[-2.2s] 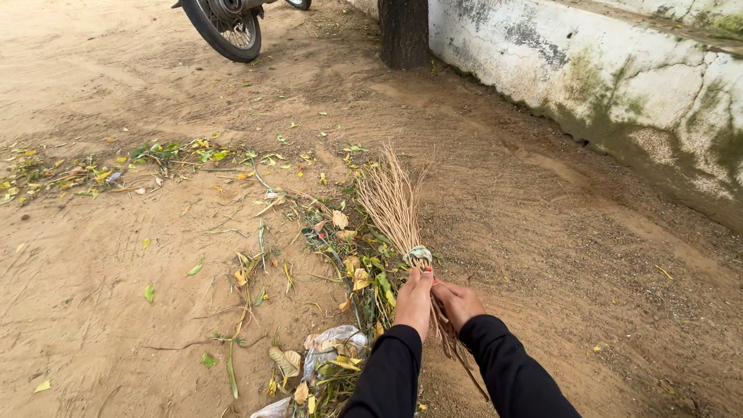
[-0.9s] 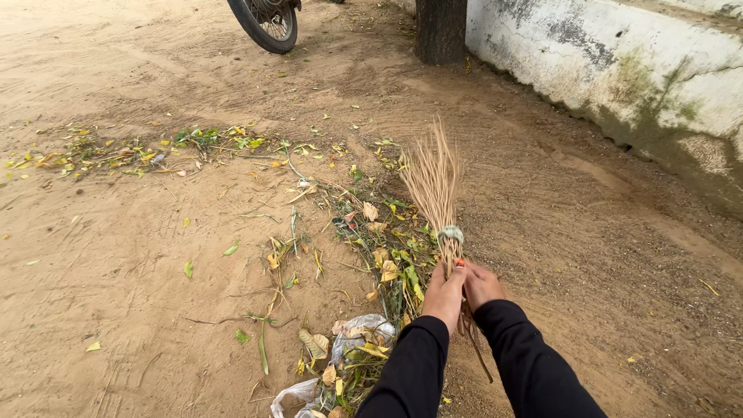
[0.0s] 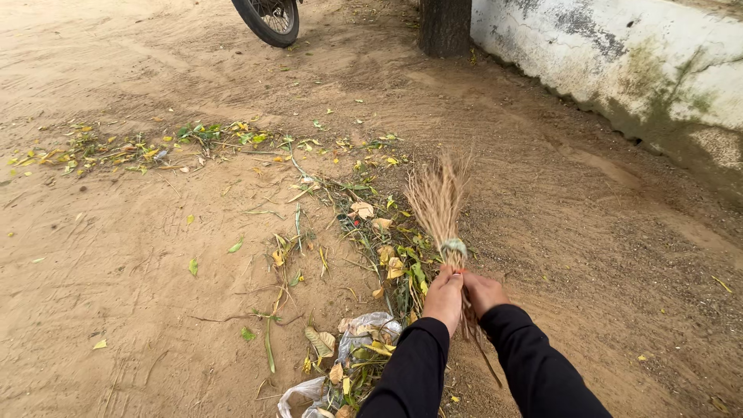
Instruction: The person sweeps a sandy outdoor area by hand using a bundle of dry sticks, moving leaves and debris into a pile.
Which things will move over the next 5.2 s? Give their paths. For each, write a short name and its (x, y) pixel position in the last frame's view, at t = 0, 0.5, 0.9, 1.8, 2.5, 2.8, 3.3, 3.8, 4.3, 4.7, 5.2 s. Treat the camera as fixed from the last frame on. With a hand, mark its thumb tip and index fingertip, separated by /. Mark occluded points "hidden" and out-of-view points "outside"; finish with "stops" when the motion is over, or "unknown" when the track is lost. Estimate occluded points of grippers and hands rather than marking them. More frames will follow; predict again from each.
broom of tied dry sticks: (447, 233) (399, 229) (424, 232) (411, 219) (396, 214) (392, 206) (428, 204) (407, 190) (397, 208) (417, 167) (378, 185)
left hand: (456, 272)/(453, 263) (433, 263)/(421, 259) (442, 271)/(438, 260) (427, 262)/(421, 247) (412, 257)/(401, 245) (419, 238)/(404, 227) (444, 234)/(436, 224) (429, 230)/(412, 218) (425, 232)/(407, 221) (440, 201)/(426, 186) (407, 214)/(384, 207)
right hand: (465, 273)/(458, 273) (447, 280)/(437, 271) (450, 270)/(442, 277) (437, 265)/(433, 271) (419, 262)/(414, 258) (433, 248)/(427, 242) (452, 243)/(444, 245) (438, 240)/(436, 231) (430, 253)/(424, 250) (444, 219)/(441, 212) (420, 220)/(413, 214)

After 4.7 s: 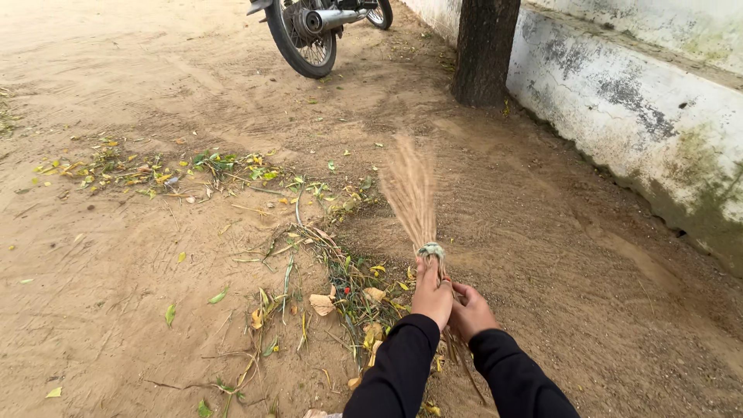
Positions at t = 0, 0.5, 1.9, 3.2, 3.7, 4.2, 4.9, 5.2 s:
broom of tied dry sticks: (426, 236) (382, 247) (395, 254) (403, 250) (398, 247) (393, 233) (391, 229) (378, 243)
left hand: (444, 281)/(432, 259) (408, 284)/(386, 269) (411, 291)/(413, 295) (416, 289)/(411, 288) (408, 284)/(403, 280) (404, 273)/(395, 263) (405, 269)/(403, 261) (391, 276)/(390, 275)
right hand: (447, 298)/(446, 287) (421, 296)/(415, 285) (427, 297)/(422, 291) (431, 299)/(427, 288) (419, 293)/(411, 288) (417, 284)/(410, 276) (418, 275)/(412, 266) (404, 282)/(396, 279)

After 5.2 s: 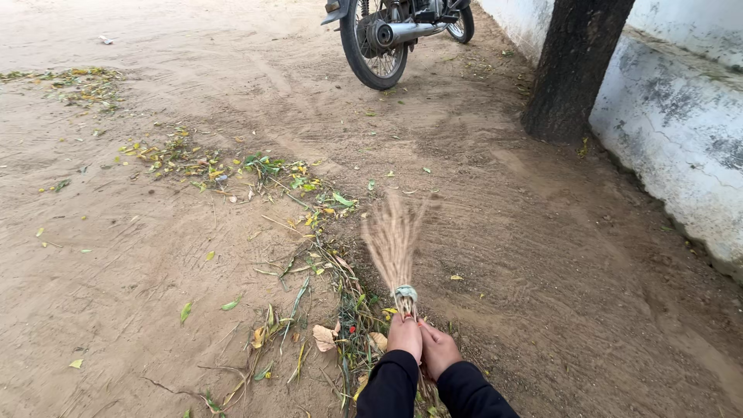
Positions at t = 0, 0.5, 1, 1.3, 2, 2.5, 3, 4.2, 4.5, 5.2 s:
broom of tied dry sticks: (401, 279) (418, 271) (385, 258) (402, 244) (422, 246) (386, 244) (430, 236) (389, 223) (411, 229) (404, 216)
left hand: (407, 318)/(408, 315) (418, 308)/(419, 302) (400, 303)/(398, 289) (405, 288)/(411, 281) (434, 287)/(436, 282) (415, 278)/(396, 273) (446, 271)/(437, 257) (411, 264)/(407, 249) (416, 268)/(424, 262) (411, 257)/(408, 244)
right hand: (420, 327)/(414, 321) (428, 325)/(428, 312) (410, 316)/(409, 300) (414, 300)/(416, 288) (447, 301)/(440, 290) (429, 290)/(417, 285) (451, 275)/(442, 276) (421, 267)/(416, 258) (423, 265)/(420, 263) (416, 256)/(413, 252)

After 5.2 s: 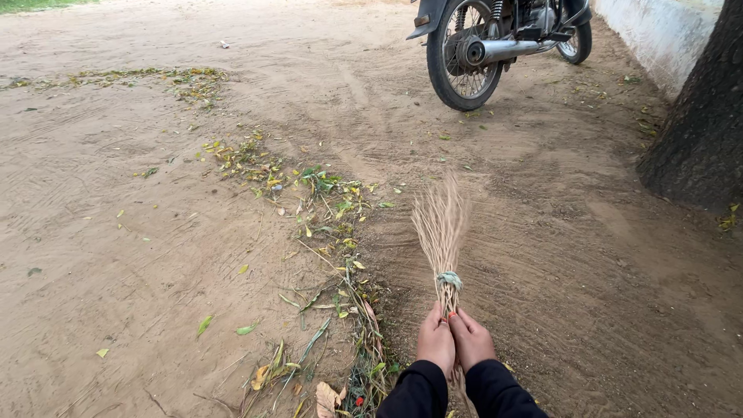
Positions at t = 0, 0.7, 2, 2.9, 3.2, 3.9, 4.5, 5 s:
broom of tied dry sticks: (446, 266) (423, 267) (402, 228) (385, 241) (447, 225) (449, 213) (448, 204) (424, 208)
left hand: (443, 320)/(444, 301) (424, 315)/(423, 296) (420, 269)/(410, 255) (411, 269)/(405, 269) (458, 264)/(460, 262) (450, 254)/(458, 250) (447, 242)/(452, 235) (438, 236)/(425, 226)
right hand: (451, 318)/(450, 309) (432, 319)/(433, 305) (432, 280)/(430, 265) (432, 284)/(423, 277) (464, 267)/(459, 263) (455, 254)/(450, 253) (458, 246)/(455, 241) (447, 247)/(440, 242)

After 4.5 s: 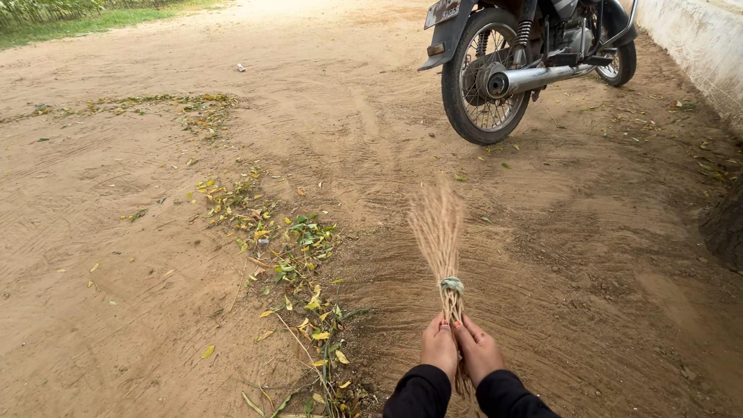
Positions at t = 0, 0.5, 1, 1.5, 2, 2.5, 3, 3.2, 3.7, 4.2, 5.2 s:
broom of tied dry sticks: (448, 272) (421, 271) (444, 268) (452, 242) (433, 233) (415, 233) (472, 240) (415, 233) (449, 231) (440, 216) (440, 213)
left hand: (444, 322)/(452, 310) (436, 309)/(422, 293) (454, 306)/(461, 307) (452, 270)/(456, 272) (447, 267)/(436, 257) (432, 262)/(425, 257) (459, 266)/(464, 273) (433, 257)/(433, 255) (449, 264)/(449, 257) (464, 249)/(445, 240) (451, 236)/(438, 231)
right hand: (459, 326)/(456, 316) (446, 324)/(439, 313) (461, 311)/(454, 308) (455, 275)/(449, 278) (454, 278)/(448, 272) (442, 276)/(438, 270) (471, 278)/(464, 282) (445, 273)/(434, 273) (456, 265)/(451, 264) (466, 263)/(459, 259) (451, 250)/(444, 254)

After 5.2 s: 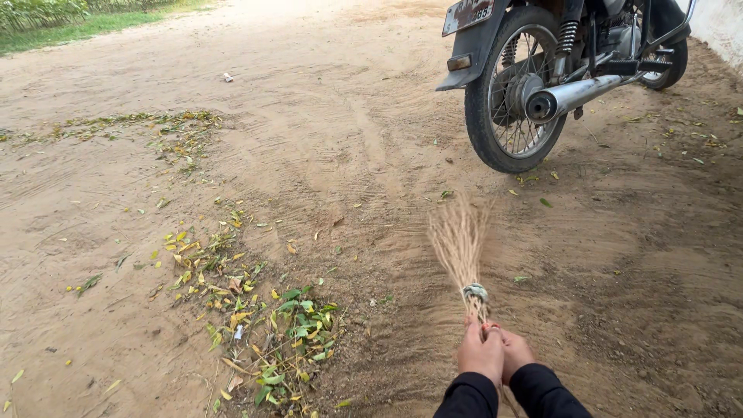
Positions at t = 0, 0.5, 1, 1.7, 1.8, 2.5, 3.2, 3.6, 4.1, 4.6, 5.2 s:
broom of tied dry sticks: (469, 281) (412, 252) (414, 257) (427, 246) (394, 252) (405, 247) (411, 227) (365, 237) (393, 232) (380, 222) (369, 227)
left hand: (492, 325)/(470, 311) (447, 294)/(428, 283) (443, 272)/(433, 277) (437, 285)/(443, 281) (420, 285)/(424, 282) (418, 280)/(415, 271) (415, 259)/(419, 252) (389, 255)/(394, 254) (409, 250)/(414, 250) (393, 250)/(385, 248) (392, 248)/(388, 248)
right hand: (486, 327)/(475, 331) (448, 301)/(441, 303) (443, 301)/(436, 307) (440, 282)/(436, 283) (427, 286)/(421, 284) (424, 281)/(422, 282) (420, 254)/(416, 261) (401, 261)/(395, 264) (413, 257)/(407, 261) (400, 252)/(397, 247) (391, 262)/(383, 267)

